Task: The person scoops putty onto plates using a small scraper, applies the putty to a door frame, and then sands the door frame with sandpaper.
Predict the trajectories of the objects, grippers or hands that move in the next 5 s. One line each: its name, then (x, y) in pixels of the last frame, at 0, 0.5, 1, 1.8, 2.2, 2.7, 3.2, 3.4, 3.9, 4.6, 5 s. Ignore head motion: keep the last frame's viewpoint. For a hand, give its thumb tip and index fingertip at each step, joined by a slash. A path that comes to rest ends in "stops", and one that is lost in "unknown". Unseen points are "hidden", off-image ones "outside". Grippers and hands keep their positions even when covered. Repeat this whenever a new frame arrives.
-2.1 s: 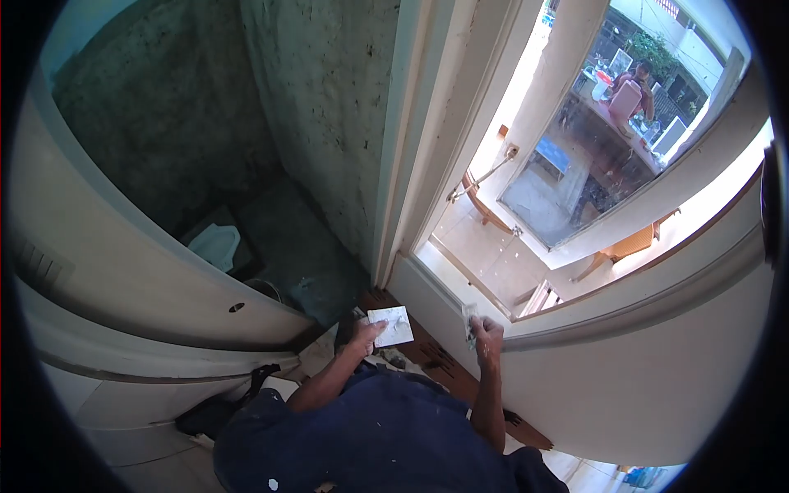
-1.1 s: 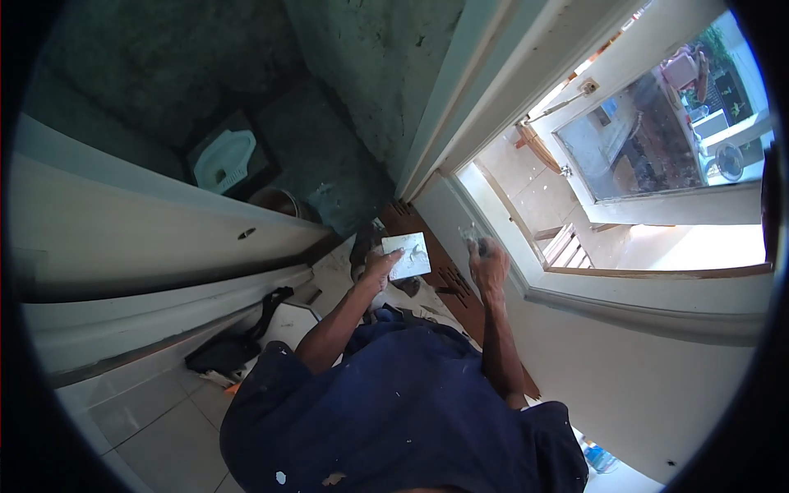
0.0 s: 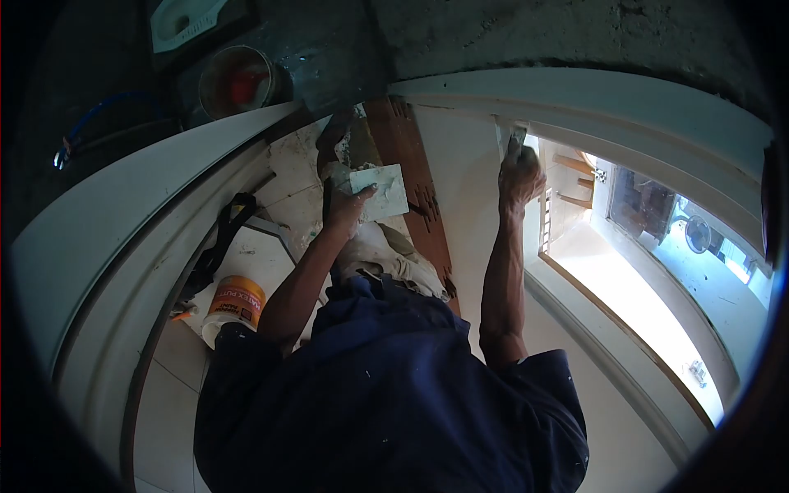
square white putty plate: (378, 192) (377, 194) (373, 193) (368, 189) (370, 191) (368, 192) (381, 204) (413, 220) (429, 240) (453, 208) (519, 223)
small putty scraper: (514, 144) (515, 138) (507, 149) (506, 139) (517, 146) (527, 146) (452, 231) (454, 244) (475, 257) (505, 261) (536, 268)
left hand: (375, 187)/(373, 178) (374, 191)/(372, 180) (370, 189)/(369, 181) (363, 185)/(363, 177) (364, 187)/(363, 178) (364, 189)/(362, 179) (377, 201)/(377, 190) (408, 218)/(411, 205) (425, 236)/(431, 225) (448, 205)/(449, 192) (520, 221)/(520, 212)
right hand: (518, 142)/(517, 154) (517, 131)/(516, 147) (513, 138)/(513, 154) (509, 132)/(510, 147) (523, 134)/(520, 152) (529, 139)/(527, 153) (461, 224)/(460, 233) (450, 236)/(455, 243) (472, 254)/(481, 262) (510, 260)/(504, 264) (547, 267)/(537, 265)

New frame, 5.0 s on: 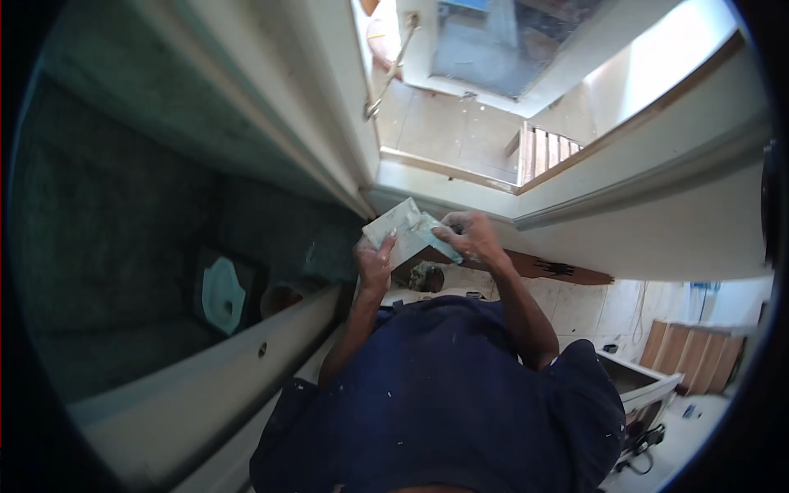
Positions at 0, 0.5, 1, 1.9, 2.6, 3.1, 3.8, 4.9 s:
square white putty plate: (397, 233) (357, 233) (343, 248) (347, 249) (346, 250) (346, 251) (344, 255) hidden
small putty scraper: (436, 238) (488, 169) (546, 95) (546, 97) (598, 56) (603, 53) (586, 69) (502, 127)
left hand: (392, 233)/(391, 227) (352, 231)/(347, 224) (338, 247)/(332, 239) (341, 248)/(337, 239) (342, 248)/(337, 240) (341, 250)/(337, 242) (338, 254)/(335, 246) unknown
right hand: (437, 231)/(443, 233) (492, 165)/(486, 171) (552, 91)/(544, 91) (552, 92)/(543, 93) (608, 62)/(598, 51) (613, 58)/(605, 57) (594, 71)/(584, 61) (513, 118)/(504, 118)

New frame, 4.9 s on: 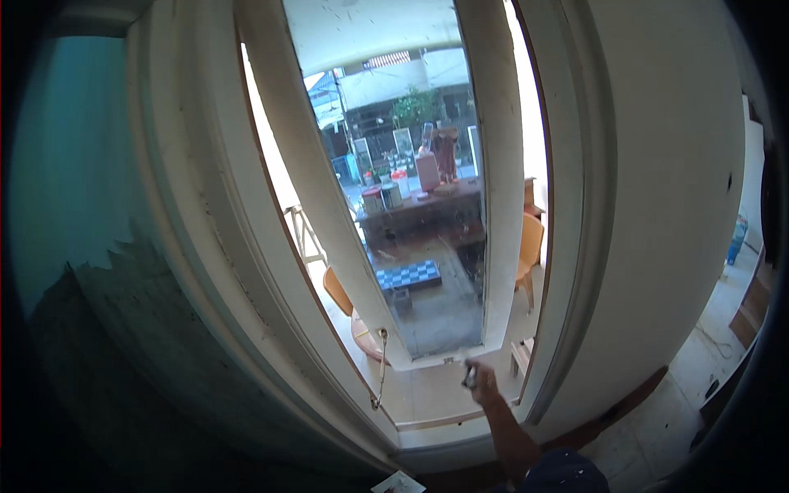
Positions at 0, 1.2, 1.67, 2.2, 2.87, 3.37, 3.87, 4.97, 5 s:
square white putty plate: hidden hidden hidden (440, 479) (462, 468) (506, 472) outside hidden hidden
small putty scraper: (470, 373) (476, 439) (476, 445) (460, 473) (477, 483) (516, 488) hidden hidden hidden
right hand: (474, 363)/(469, 367) (483, 437)/(478, 431) (487, 441)/(477, 436) (462, 470)/(461, 474) (478, 479)/(488, 466) (516, 485)/(516, 487) unknown

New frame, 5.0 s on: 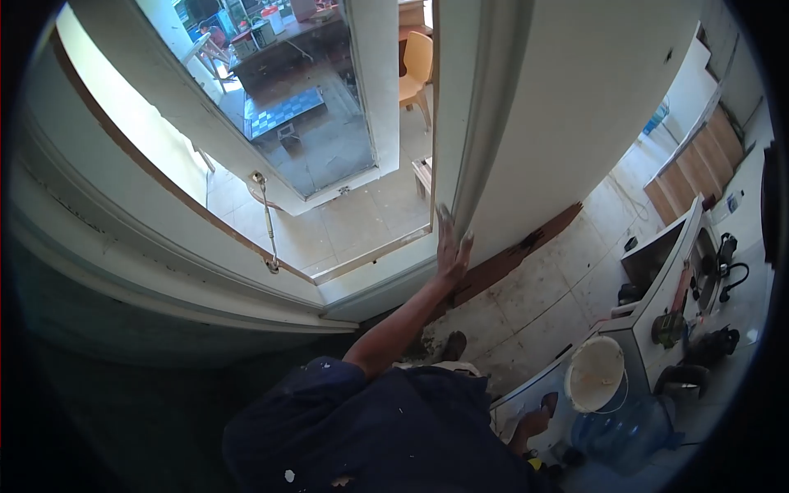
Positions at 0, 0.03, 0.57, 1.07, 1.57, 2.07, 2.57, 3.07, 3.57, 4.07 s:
brown sandpaper piece: (549, 404) (550, 401) (463, 330) (420, 319) outside (450, 178) (431, 218) (414, 255) (384, 314) (392, 319)
left hand: (471, 230)/(443, 203) (468, 232)/(443, 207) (435, 300)/(466, 289) (401, 311)/(421, 306) (372, 11)/outside (461, 201)/(460, 177) unknown
right hand: (541, 409)/(544, 409) (540, 407)/(545, 407) (484, 321)/(475, 315) (441, 304)/(434, 300) (479, 272)/(474, 267) (523, 288)/(518, 290) (558, 281)/(549, 280) (512, 333)/(512, 339) (510, 432)/(517, 432) (514, 422)/(514, 429)

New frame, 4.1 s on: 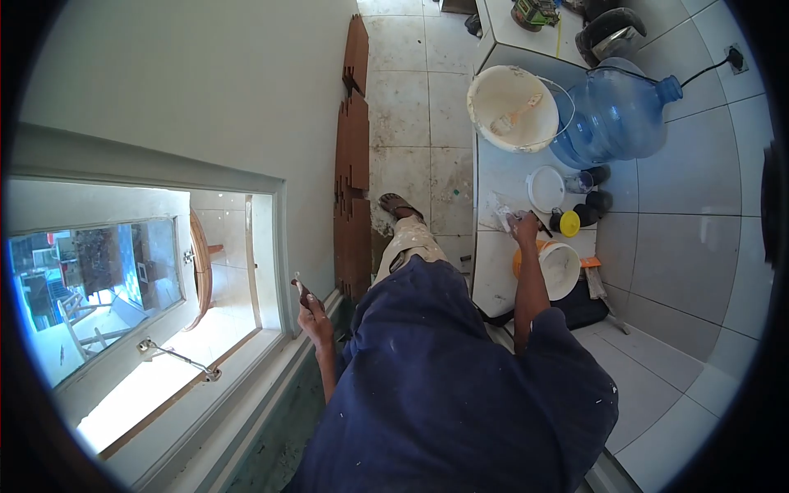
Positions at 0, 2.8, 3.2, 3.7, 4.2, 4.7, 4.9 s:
left hand: (309, 296)/(317, 300) (347, 300)/(345, 294) (338, 315)/(340, 310) (340, 319)/(342, 314) (344, 312)/(341, 307) (344, 314)/(349, 311) (341, 321)/(346, 317)

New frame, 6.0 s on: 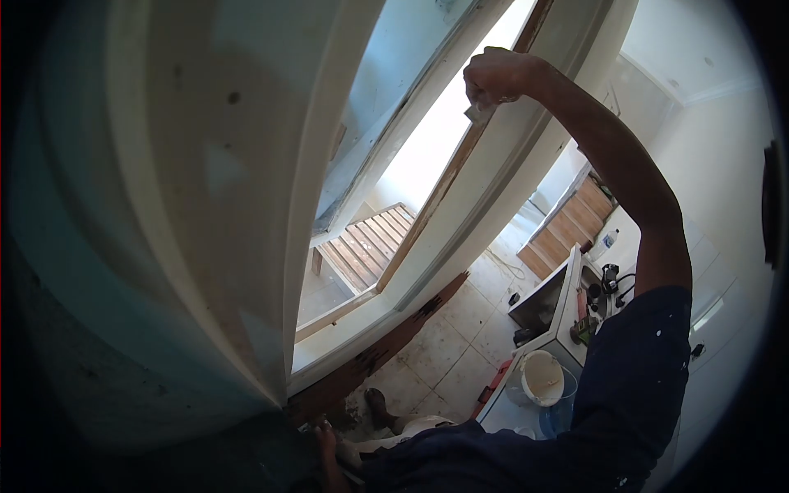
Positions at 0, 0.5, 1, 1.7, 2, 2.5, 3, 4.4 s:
small putty scraper: (480, 112) (499, 193) (489, 207) (486, 210) (485, 217) (477, 193) (444, 266) (453, 250)
left hand: (326, 422)/(328, 424) (316, 417)/(316, 422) (316, 425)/(320, 427) (299, 431)/(306, 438) (292, 431)/(300, 437) (293, 433)/(300, 438) (291, 435)/(298, 442) (282, 441)/(288, 445)
right hand: (491, 116)/(491, 109) (504, 212)/(500, 204) (498, 213)/(496, 204) (488, 202)/(492, 211) (485, 209)/(491, 219) (483, 192)/(487, 200) (446, 258)/(452, 266) (459, 234)/(460, 246)

